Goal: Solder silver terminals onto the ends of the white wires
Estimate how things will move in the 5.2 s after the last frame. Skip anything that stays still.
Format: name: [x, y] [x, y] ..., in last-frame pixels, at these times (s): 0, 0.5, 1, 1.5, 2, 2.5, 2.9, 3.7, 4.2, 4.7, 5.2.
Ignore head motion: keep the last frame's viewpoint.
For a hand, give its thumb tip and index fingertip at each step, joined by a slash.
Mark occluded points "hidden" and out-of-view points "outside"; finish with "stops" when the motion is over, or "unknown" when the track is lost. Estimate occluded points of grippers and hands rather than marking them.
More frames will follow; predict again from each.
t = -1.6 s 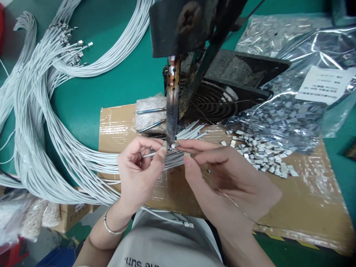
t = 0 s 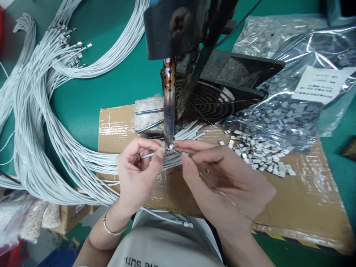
thin solder wire: [217, 191] [218, 191] [217, 189] [216, 188] [215, 188] [214, 188] [214, 189] [214, 189] [213, 188] [212, 185] [211, 184]
right hand: [182, 157]/[186, 168] [182, 156]/[185, 166] [181, 157]/[185, 165] [182, 157]/[186, 166] [182, 156]/[185, 166] [180, 156]/[185, 166] [181, 157]/[184, 164] [181, 156]/[182, 165] [180, 156]/[182, 162] stops

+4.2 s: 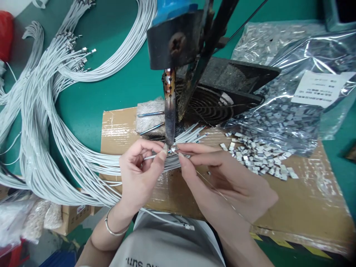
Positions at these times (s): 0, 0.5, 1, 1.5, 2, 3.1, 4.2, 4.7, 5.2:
white wire with silver terminal: [150, 157] [149, 157] [149, 157] [150, 159] [152, 164] [176, 216] [176, 216] [176, 216] hidden
white wire: hidden hidden hidden hidden hidden hidden hidden [151, 177] [181, 209]
thin solder wire: [214, 189] [212, 186] [211, 186] [211, 187] [224, 190] hidden [234, 192] [233, 202] [232, 213]
brown cleaning sponge: [352, 154] [352, 154] [352, 154] [352, 154] [352, 154] outside [172, 159] [253, 170] outside
left hand: [165, 148]/[163, 154] [166, 148]/[163, 155] [165, 148]/[163, 156] [165, 151]/[165, 157] [169, 156]/[169, 162] [161, 217]/[167, 227] [161, 159]/[162, 153] [143, 179]/[148, 180] [181, 211]/[186, 212]
right hand: [182, 157]/[183, 164] [182, 158]/[183, 163] [183, 156]/[180, 164] [183, 158]/[184, 168] [189, 154]/[194, 162] outside [181, 160]/[192, 162] unknown

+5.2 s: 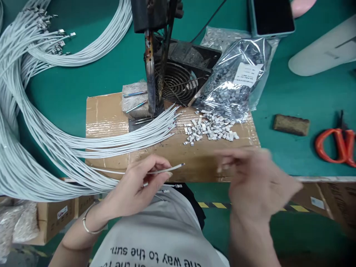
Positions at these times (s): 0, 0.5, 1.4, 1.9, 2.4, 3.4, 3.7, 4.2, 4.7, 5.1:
white wire: [164, 171] [153, 172] [168, 177] [152, 167] [155, 168] [157, 170] [159, 172] [153, 170] [151, 171] [148, 160]
thin solder wire: [199, 158] [198, 166] [221, 165] [204, 174] [209, 178] [216, 176] [212, 172] [201, 173] [197, 166] [206, 164]
left hand: [164, 171]/[168, 172] [168, 167]/[167, 171] [181, 180]/[184, 183] [172, 158]/[164, 167] [169, 162]/[167, 168] [170, 168]/[169, 176] [170, 165]/[169, 176] [165, 157]/[163, 163] [166, 164]/[163, 168] [161, 155]/[158, 160]
right hand: [231, 151]/[209, 156] [169, 164]/[170, 165] [194, 153]/[188, 156] [174, 161]/[169, 160] [177, 164]/[171, 165] [177, 169]/[176, 175] [174, 163]/[177, 172] [173, 160]/[167, 161] [171, 154]/[176, 170] [196, 141]/[194, 154]

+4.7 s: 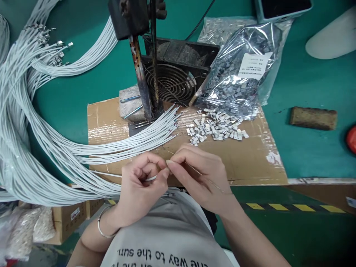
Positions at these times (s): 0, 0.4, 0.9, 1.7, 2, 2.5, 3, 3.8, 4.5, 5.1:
white wire: [151, 178] [148, 167] [146, 161] [145, 165] [145, 166] [147, 168] [149, 167] stops
thin solder wire: [199, 173] [210, 169] [221, 166] [201, 171] [201, 172] [196, 174] [196, 173] [218, 166] [217, 170] [217, 171]
small silver terminal: hidden hidden [189, 147] [163, 157] [165, 157] [166, 158] [167, 158] [167, 161] [171, 158] [171, 159]
left hand: [167, 169]/[164, 175] [161, 160]/[159, 166] [157, 152]/[155, 160] [159, 155]/[157, 162] [161, 156]/[158, 163] [164, 158]/[159, 164] [163, 158]/[161, 164] [163, 158]/[162, 164] [165, 162]/[164, 165] [165, 162]/[163, 165]
right hand: [171, 160]/[177, 177] [198, 145]/[196, 158] [190, 146]/[189, 148] [168, 158]/[162, 158] [170, 157]/[164, 160] [176, 159]/[164, 159] [176, 158]/[168, 161] [185, 152]/[183, 154] [173, 154]/[170, 154] [173, 155]/[169, 155]

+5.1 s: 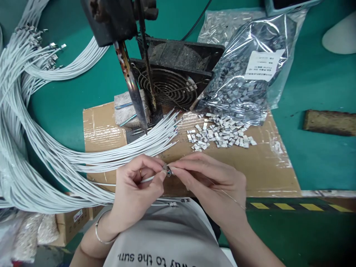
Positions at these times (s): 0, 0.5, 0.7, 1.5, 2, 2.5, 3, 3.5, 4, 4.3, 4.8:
white wire: [149, 179] [141, 167] [137, 162] [131, 152] [131, 150] stops
thin solder wire: [221, 191] [202, 169] [191, 168] [188, 165] [190, 162] stops
small silver terminal: [170, 171] [163, 156] [157, 151] [151, 137] [151, 134] stops
left hand: [164, 174]/[161, 178] [157, 160]/[155, 162] [153, 155]/[150, 158] [146, 143]/[144, 147] [146, 138]/[143, 142] [145, 136]/[142, 140] stops
right hand: [172, 167]/[168, 170] [188, 157]/[187, 164] [174, 156]/[179, 168] [161, 146]/[165, 154] [163, 142]/[166, 150] [161, 143]/[165, 150] [161, 142]/[163, 149] stops

